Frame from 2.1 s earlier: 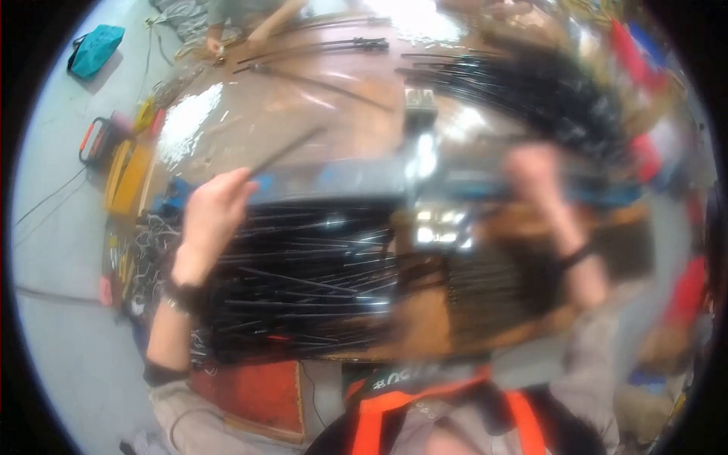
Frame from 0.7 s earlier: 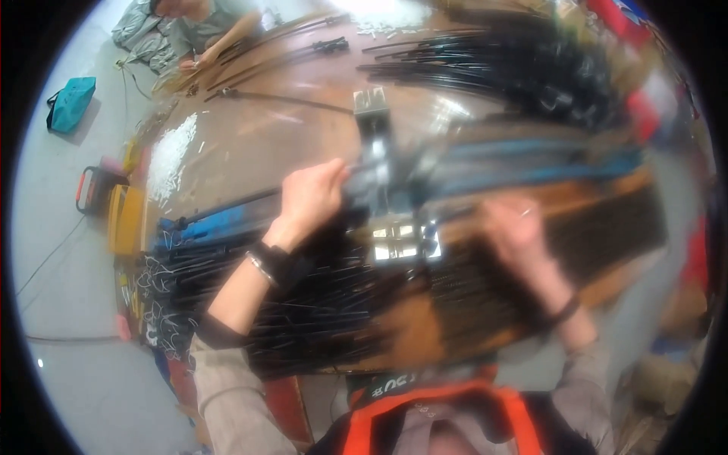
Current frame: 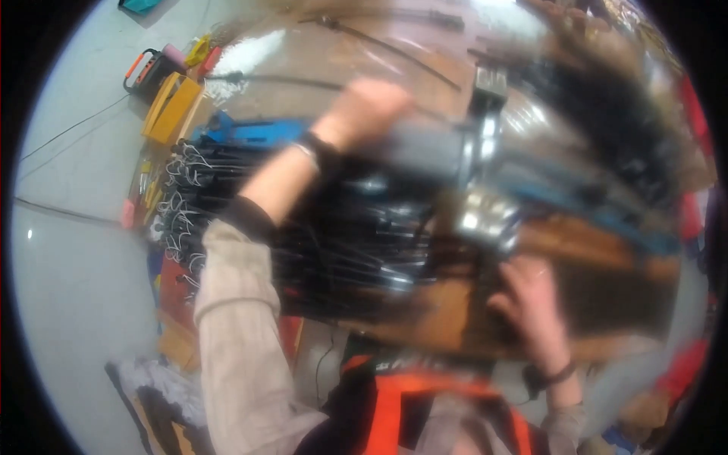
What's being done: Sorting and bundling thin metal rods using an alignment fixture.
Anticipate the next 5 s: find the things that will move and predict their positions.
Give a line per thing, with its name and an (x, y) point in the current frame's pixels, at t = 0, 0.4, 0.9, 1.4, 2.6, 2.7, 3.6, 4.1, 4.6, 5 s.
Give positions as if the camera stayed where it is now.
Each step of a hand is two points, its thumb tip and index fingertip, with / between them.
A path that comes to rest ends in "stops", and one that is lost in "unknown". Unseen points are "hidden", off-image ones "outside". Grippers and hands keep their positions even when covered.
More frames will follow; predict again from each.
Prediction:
black tubular shaft with end fitting: hidden hidden hidden (328, 250) (509, 182) (511, 175) (405, 180) (332, 158) (259, 107) (264, 126)
thin dark metal rod: hidden hidden hidden (524, 280) (594, 244) (602, 245) (548, 232) hidden hidden hidden
left hand: (403, 110)/(402, 108) (391, 200)/(387, 200) (371, 220)/(382, 212) (406, 276)/(422, 259) (535, 205)/(555, 201) (533, 209)/(554, 206) (431, 200)/(456, 188) (378, 164)/(392, 148) (271, 106)/(269, 88) (272, 131)/(271, 117)
right hand: (501, 286)/(509, 265) (491, 292)/(503, 285) (502, 266)/(497, 265) (512, 287)/(506, 274) (582, 246)/(605, 225) (593, 256)/(611, 235) (541, 253)/(554, 230) (580, 250)/(584, 234) (496, 122)/(489, 115) (453, 131)/(449, 117)

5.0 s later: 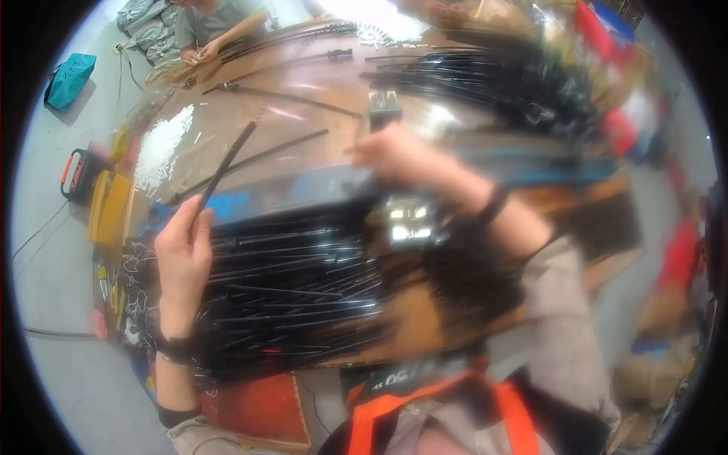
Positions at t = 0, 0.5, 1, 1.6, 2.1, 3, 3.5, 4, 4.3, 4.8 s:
black tubular shaft with end fitting: (198, 209) (224, 196) (240, 162) (248, 176) (247, 192) (315, 163) (301, 170) (260, 164) (231, 149) (231, 149)
left hand: (206, 212)/(201, 199) (289, 174)/(291, 160) (289, 154)/(295, 139) (303, 175)/(314, 168) (368, 167)/(356, 168) (364, 163)/(353, 167) (363, 171)/(354, 175) (290, 161)/(288, 159) (327, 233)/(326, 231) (345, 283)/(362, 268)
right hand: (360, 158)/(354, 146) (533, 150)/(534, 149) (520, 154)/(520, 153) (540, 152)/(540, 148) (543, 155)/(542, 151) (481, 216)/(483, 199) (462, 216)/(459, 206) (457, 246)/(459, 234) (449, 247)/(449, 240) (439, 268)/(434, 263)

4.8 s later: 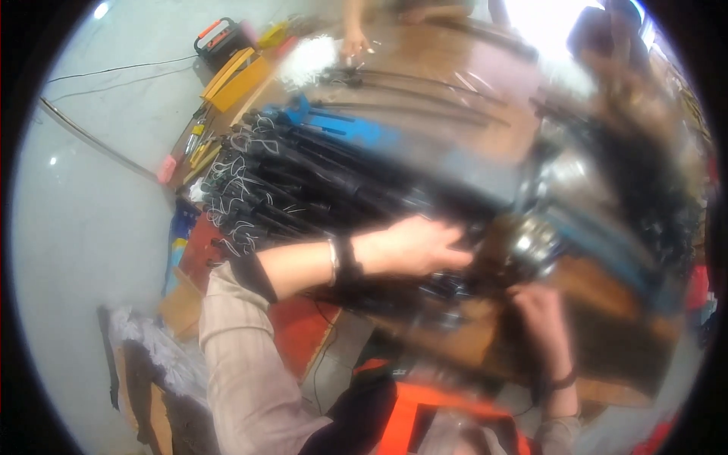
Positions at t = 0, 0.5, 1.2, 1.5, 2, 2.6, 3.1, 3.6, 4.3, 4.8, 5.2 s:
black tubular shaft with end fitting: (381, 222) (421, 243) (538, 210) (567, 214) (593, 235) (573, 236) (574, 234) (540, 203) (486, 177) (394, 95) (374, 115)
thin dark metal rod: hidden (555, 313) (588, 282) (613, 291) (631, 306) (606, 310) (613, 303) (603, 293) (585, 257) hidden hidden
left hand: (440, 260)/(463, 256) (491, 275)/(514, 270) (557, 250)/(572, 251) (582, 248)/(593, 248) (593, 275)/(609, 274) (577, 264)/(593, 265) (575, 263)/(592, 265) (557, 240)/(578, 242) (504, 185)/(527, 182) (417, 100)/(422, 81) (389, 119)/(392, 104)
right hand: (518, 296)/(516, 289) (561, 316)/(553, 304) (593, 296)/(606, 279) (620, 289)/(633, 276) (644, 311)/(648, 310) (648, 312)/(647, 315) (619, 302)/(625, 298) (607, 295)/(608, 288) (588, 269)/(598, 256) (551, 164)/(545, 156) (522, 154)/(519, 149)

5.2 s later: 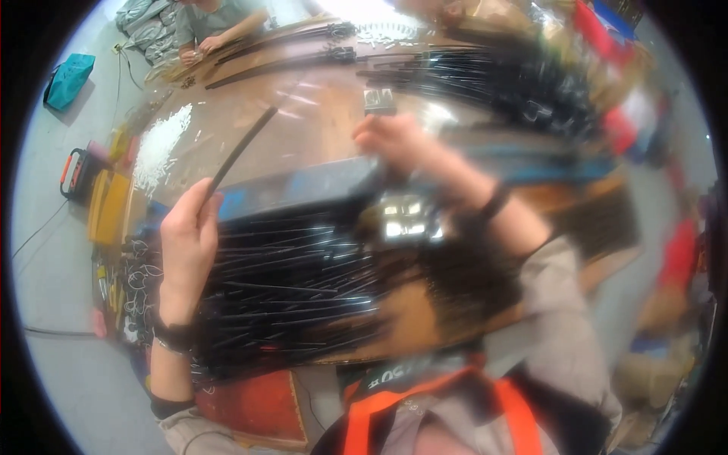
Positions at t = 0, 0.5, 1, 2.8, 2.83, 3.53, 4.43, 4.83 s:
black tubular shaft with end fitting: (205, 199) (209, 201) (244, 196) (274, 185) (264, 189) (262, 116) stops
black tubular shaft with end fitting: hidden hidden hidden hidden hidden hidden (298, 295) (313, 291)
left hand: (214, 198)/(210, 181) (224, 197)/(219, 182) (285, 191)/(297, 180) (355, 168)/(348, 170) (349, 165)/(343, 165) (318, 248)/(307, 245) (386, 293)/(389, 279) (403, 296)/(413, 275)
right hand: (358, 140)/(354, 136) (352, 161)/(350, 152) (529, 148)/(528, 144) (449, 240)/(448, 222) (449, 247)/(448, 229) (443, 262)/(457, 259) (457, 262)/(453, 259) (469, 268)/(463, 250)

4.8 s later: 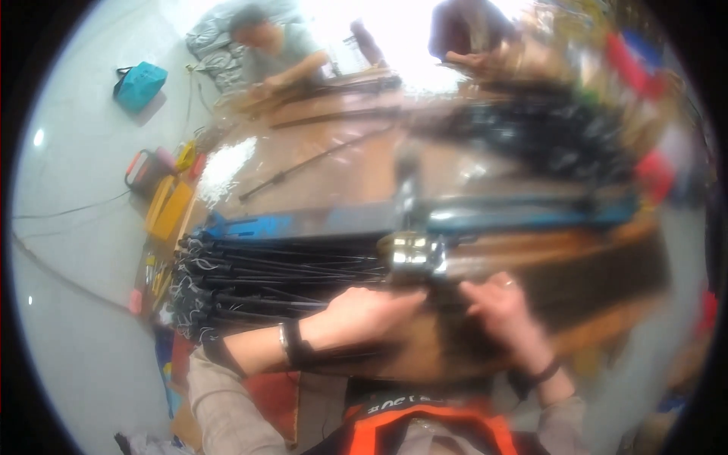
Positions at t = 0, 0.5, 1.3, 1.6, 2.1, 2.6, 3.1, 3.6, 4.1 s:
black tubular shaft with end fitting: (330, 300) (424, 228) (473, 227) (459, 224) (382, 220) (279, 171) (253, 213) (259, 215) (251, 217)
thin dark metal rod: (489, 290) (527, 249) (569, 251) (556, 240) (517, 244) hidden hidden hidden hidden
left hand: (406, 318)/(417, 300) (457, 243)/(473, 235) (497, 247)/(517, 234) (483, 240)/(503, 228) (431, 234)/(465, 222) (290, 177)/(296, 161) (257, 219)/(259, 201) stops
right hand: (474, 303)/(468, 284) (536, 249)/(541, 232) (597, 238)/(599, 240) (569, 233)/(571, 231) (520, 247)/(521, 230) (502, 219)/(501, 210) (397, 183)/(396, 179) (394, 182)/(393, 176) (408, 197)/(412, 195)

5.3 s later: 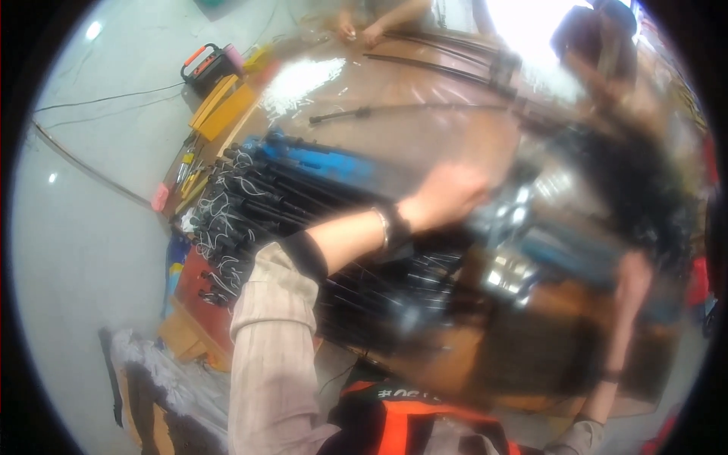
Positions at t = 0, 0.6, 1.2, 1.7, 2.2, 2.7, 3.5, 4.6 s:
black tubular shaft with end fitting: (392, 173) (420, 174) (407, 170) (386, 168) (287, 137) (386, 275) hidden hidden
left hand: (488, 197)/(480, 193) (481, 194)/(470, 192) (487, 195)/(474, 194) (500, 200)/(486, 196) (307, 138)/(311, 136) (422, 288)/(400, 283) (188, 160)/(190, 154) (370, 286)/(371, 280)
right hand: (623, 270)/(626, 261) (555, 289)/(563, 275) (552, 273)/(556, 260) (601, 247)/(603, 247) (487, 203)/(490, 200) (608, 344)/(607, 340) (540, 330)/(540, 321) (461, 329)/(452, 313)

